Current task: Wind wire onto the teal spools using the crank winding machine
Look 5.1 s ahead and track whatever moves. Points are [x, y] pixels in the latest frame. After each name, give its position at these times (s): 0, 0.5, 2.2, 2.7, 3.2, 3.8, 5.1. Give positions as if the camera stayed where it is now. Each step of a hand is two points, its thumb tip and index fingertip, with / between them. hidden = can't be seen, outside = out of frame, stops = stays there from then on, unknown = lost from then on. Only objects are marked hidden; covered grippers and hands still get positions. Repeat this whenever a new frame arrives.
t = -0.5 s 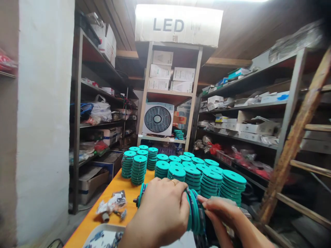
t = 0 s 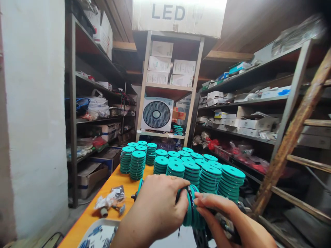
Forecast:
left hand: [187, 191]/[196, 187] [187, 189]/[194, 192] [188, 191]/[191, 193] [187, 190]/[191, 190] [179, 189]/[181, 201] [177, 193]/[179, 202] [175, 198]/[178, 206]

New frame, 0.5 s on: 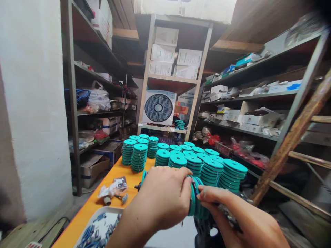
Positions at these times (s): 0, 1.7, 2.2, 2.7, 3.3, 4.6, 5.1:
left hand: [192, 180]/[198, 183] [193, 182]/[195, 185] [193, 181]/[195, 181] [184, 180]/[186, 191] [182, 184]/[184, 193] [180, 188]/[182, 196] [179, 190]/[181, 197]
right hand: [222, 204]/[204, 198] outside unknown

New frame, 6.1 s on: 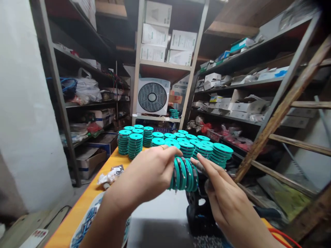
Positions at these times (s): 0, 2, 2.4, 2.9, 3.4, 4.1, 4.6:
row of teal spools on a spindle: [178, 173] [159, 173] [152, 173] [150, 174] [148, 175] [149, 173] [153, 173]
left hand: [173, 159]/[184, 159] [146, 197]/[150, 158] [146, 197]/[150, 158] [145, 198]/[149, 159] [143, 199]/[147, 161] [143, 200]/[146, 161] [141, 203]/[147, 160]
right hand: [212, 184]/[198, 158] [169, 184]/[156, 178] [160, 177]/[145, 172] [160, 177]/[143, 170] [155, 175]/[145, 172] [157, 188]/[142, 179] [162, 190]/[144, 179]

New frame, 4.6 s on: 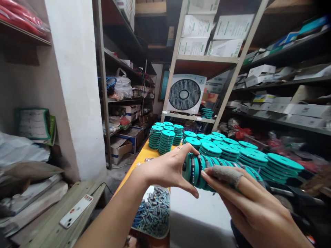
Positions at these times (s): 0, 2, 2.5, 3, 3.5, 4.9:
row of teal spools on a spindle: [213, 172] [230, 178] [227, 178] [224, 177] [230, 178] [225, 176]
left hand: [203, 201]/[201, 158] [201, 197]/[210, 149] [202, 198]/[210, 148] [210, 197]/[226, 157] [211, 194]/[229, 165] [220, 193]/[227, 162]

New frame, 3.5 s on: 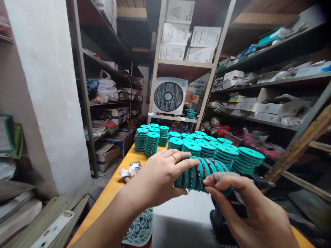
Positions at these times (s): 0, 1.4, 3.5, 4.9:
row of teal spools on a spindle: [200, 174] [196, 173] [194, 171] [187, 173]
left hand: [185, 191]/[199, 163] [191, 190]/[197, 160] [181, 193]/[183, 147] [180, 189]/[186, 159]
right hand: [212, 194]/[217, 188] [216, 206]/[206, 194] [213, 193]/[208, 183] [191, 183]/[187, 179]

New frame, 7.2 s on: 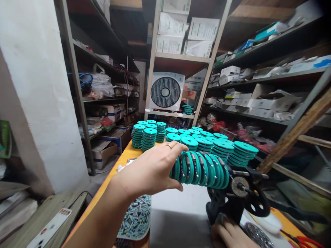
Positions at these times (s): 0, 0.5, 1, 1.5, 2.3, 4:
row of teal spools on a spindle: [197, 168] [196, 169] [186, 165] [179, 168] [183, 168] [200, 168]
left hand: [182, 190]/[189, 152] [176, 194]/[188, 148] [168, 181]/[171, 148] [166, 178]/[170, 154] [168, 184]/[172, 147] [191, 193]/[192, 150]

